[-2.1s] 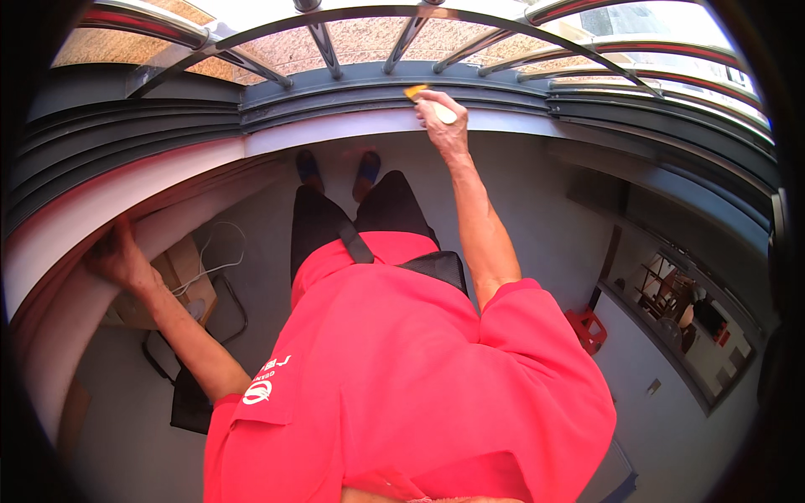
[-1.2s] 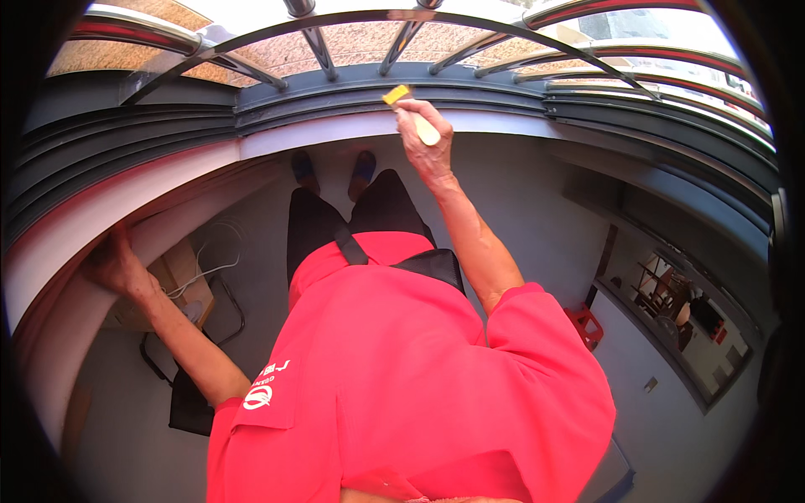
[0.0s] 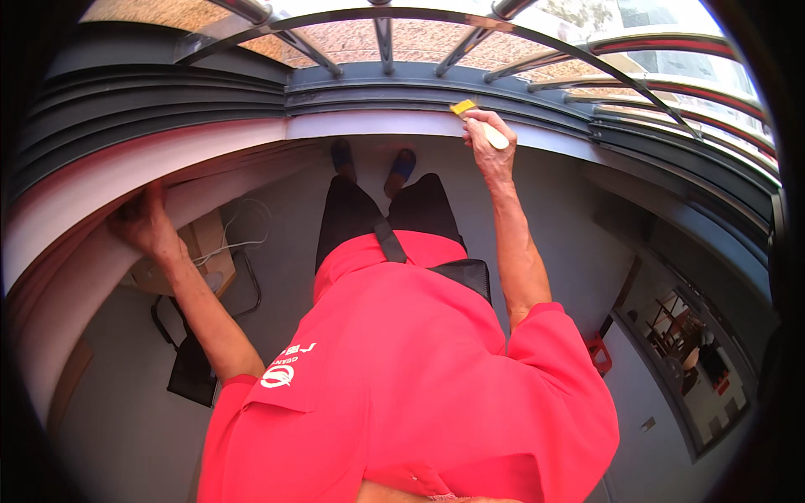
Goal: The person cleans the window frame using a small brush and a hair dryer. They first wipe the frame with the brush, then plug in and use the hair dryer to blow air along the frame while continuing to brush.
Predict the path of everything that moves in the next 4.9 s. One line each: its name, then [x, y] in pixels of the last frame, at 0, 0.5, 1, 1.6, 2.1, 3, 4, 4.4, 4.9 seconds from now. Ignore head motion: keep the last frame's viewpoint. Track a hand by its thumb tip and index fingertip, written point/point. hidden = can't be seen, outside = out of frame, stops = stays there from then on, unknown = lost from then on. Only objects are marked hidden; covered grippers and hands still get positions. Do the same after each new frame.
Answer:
small brush with yellow bristles: [479, 123] [402, 121] [369, 115] [317, 143] [358, 102] [311, 96] [311, 95] [313, 84] [322, 84]
pale pink curtain: [101, 258] [90, 268] [82, 276] [78, 263] [79, 257] [75, 267] stops
left hand: [154, 176]/[121, 175] [163, 174]/[119, 182] [163, 168]/[111, 183] [167, 179]/[119, 185] [171, 183]/[122, 183] [167, 183]/[117, 186] [165, 183]/[112, 189] [167, 185]/[113, 187] [164, 185]/[107, 190]
right hand: [469, 121]/[464, 116] [394, 121]/[388, 116] [355, 119]/[352, 109] [307, 141]/[306, 133] [343, 94]/[346, 92] [297, 93]/[297, 90] [302, 90]/[302, 86] [304, 84]/[305, 77] [311, 85]/[310, 80]

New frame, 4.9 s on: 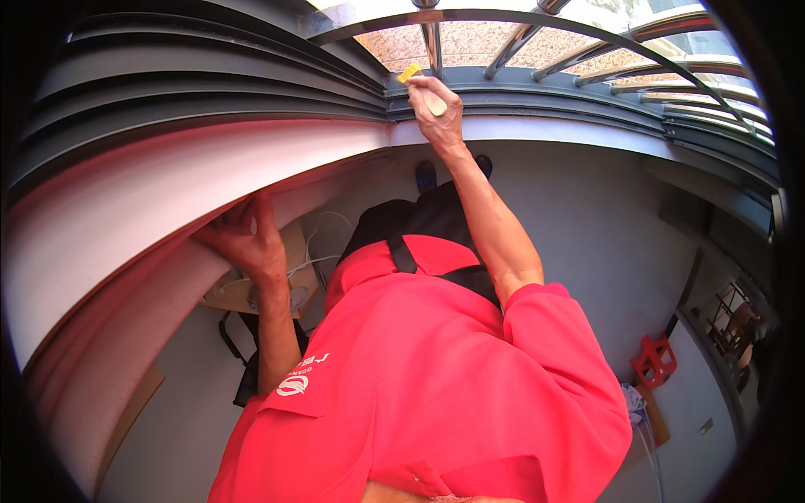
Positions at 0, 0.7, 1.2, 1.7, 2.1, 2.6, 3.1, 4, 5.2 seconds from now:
small brush with yellow bristles: [421, 89] [417, 101] [497, 109] [476, 100] [569, 114] [502, 116] [523, 112] [592, 112] [439, 90]
pale pink curtain: [145, 289] [145, 280] [165, 278] [197, 289] [230, 275] [228, 269] [236, 278] [218, 264] [210, 277]
left hand: [264, 191]/[187, 196] [269, 192]/[198, 193] [288, 198]/[229, 197] [337, 215]/[284, 215] [386, 231]/[350, 207] [393, 224]/[342, 196] [369, 218]/[330, 206] [326, 161]/[280, 155] [335, 158]/[284, 155]
right hand: [410, 89]/[407, 84] [410, 103]/[410, 90] [481, 101]/[484, 93] [475, 102]/[475, 93] [558, 110]/[559, 106] [502, 119]/[502, 111] [530, 130]/[526, 126] [586, 114]/[582, 105] [437, 93]/[432, 86]

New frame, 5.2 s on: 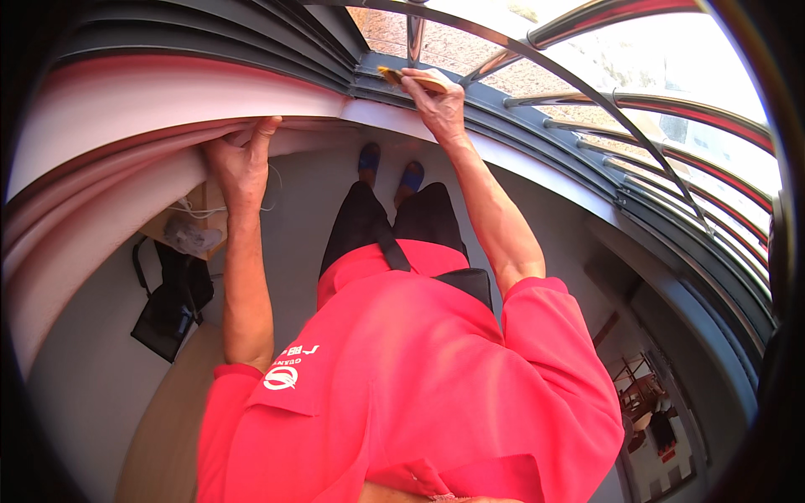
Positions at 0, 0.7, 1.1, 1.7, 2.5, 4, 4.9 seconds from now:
small brush with yellow bristles: [409, 80] [398, 91] [395, 85] [376, 87] [387, 73] [379, 76] [352, 58]
pale pink curtain: [132, 195] [124, 194] [122, 192] [122, 187] [121, 194] [121, 187] [66, 208]
right hand: [406, 83]/[404, 75] [392, 91]/[393, 85] [386, 90]/[387, 82] [379, 88]/[381, 81] [387, 69]/[387, 62] [375, 75]/[374, 67] [343, 60]/[340, 39]

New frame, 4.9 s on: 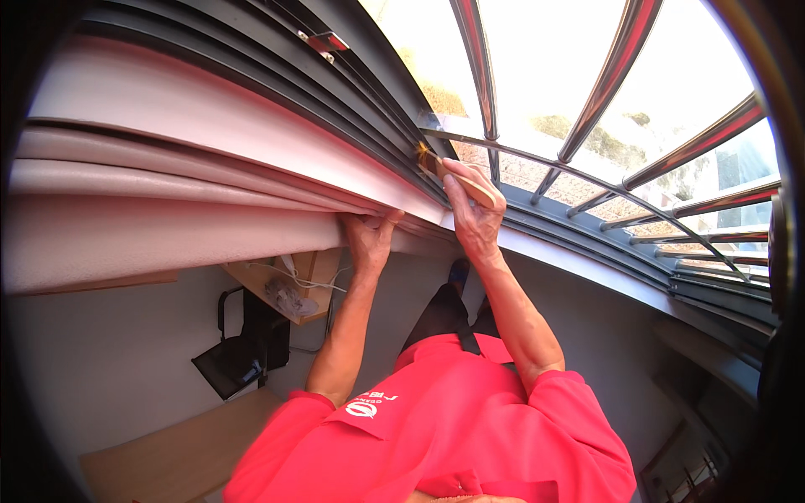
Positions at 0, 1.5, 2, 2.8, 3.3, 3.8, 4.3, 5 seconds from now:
small brush with yellow bristles: [455, 176] [463, 135] [355, 14] [376, 34] [428, 108] [456, 140] [390, 60] [459, 174]
pale pink curtain: [208, 214] [114, 148] [118, 172] [113, 193] [109, 196] [100, 202] [69, 179] [144, 201]
left hand: [401, 209]/[356, 189] [339, 191]/[289, 181] [344, 160]/[260, 165] [326, 167]/[250, 172] [323, 169]/[257, 176] [321, 171]/[254, 180] [339, 168]/[276, 176] [322, 163]/[261, 167]
right hand: [449, 177]/[447, 161] [464, 135]/[457, 120] [361, 24]/outside [363, 30]/outside [423, 110]/[421, 91] [444, 136]/[442, 115] [375, 60]/[355, 25] [458, 171]/[454, 159]

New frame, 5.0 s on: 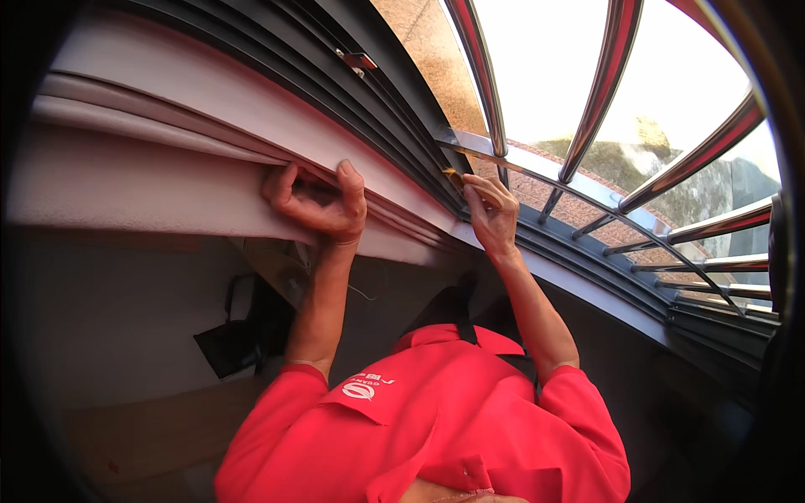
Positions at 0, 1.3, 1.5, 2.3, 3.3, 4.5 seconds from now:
small brush with yellow bristles: [468, 187] [466, 208] [485, 203] [487, 218] [493, 220] [596, 258]
pale pink curtain: [182, 176] [214, 197] [213, 205] [248, 205] [267, 217] [362, 232]
left hand: [345, 164]/[291, 161] [335, 160]/[278, 162] [332, 161]/[275, 164] [343, 154]/[280, 159] [352, 177]/[290, 165] [408, 313]/[410, 289]
right hand: [467, 184]/[465, 173] [468, 209]/[465, 199] [478, 204]/[477, 194] [488, 218]/[486, 210] [488, 220]/[483, 209] [599, 261]/[600, 240]

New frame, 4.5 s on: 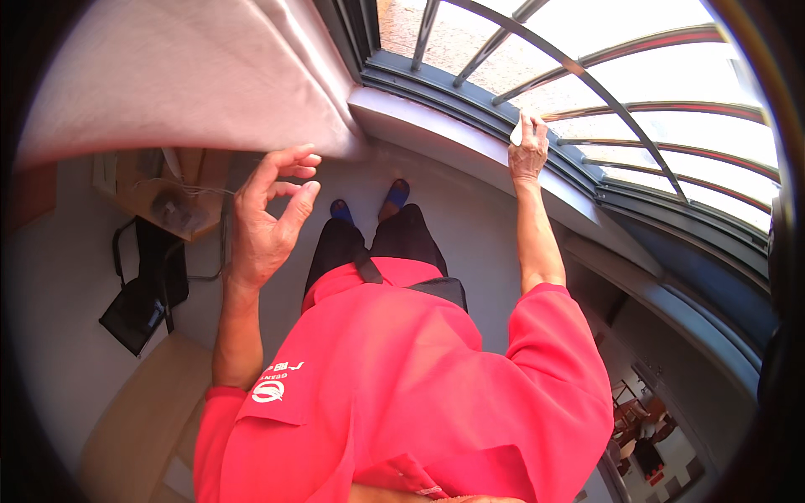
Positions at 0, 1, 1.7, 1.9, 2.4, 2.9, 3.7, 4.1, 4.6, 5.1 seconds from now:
black mesh-back armchair: [151, 287] [151, 287] [151, 287] [151, 287] [151, 287] [143, 284] [177, 289] [173, 284] [160, 291] [160, 291]
white hair dryer cord with plug: [201, 189] [201, 189] [201, 189] [201, 189] [201, 189] [201, 189] [163, 151] [171, 151] [250, 247] [167, 210]
left hand: [315, 183]/[315, 148] [168, 489]/[153, 488] [89, 382]/[85, 381] [117, 331]/[113, 326] [137, 333]/[138, 341] [141, 326]/[145, 327] [162, 359]/[166, 362] [147, 358]/[145, 359] [156, 281]/[154, 275] [155, 238]/[152, 234]
right hand: [521, 135]/[523, 113] [307, 218]/[294, 209] [192, 201]/[181, 192] [173, 193]/[166, 189] [173, 197]/[168, 185] [199, 223]/[198, 216] [160, 166]/[160, 159] [168, 155]/[168, 150] [241, 252]/[244, 255] [164, 215]/[169, 215]

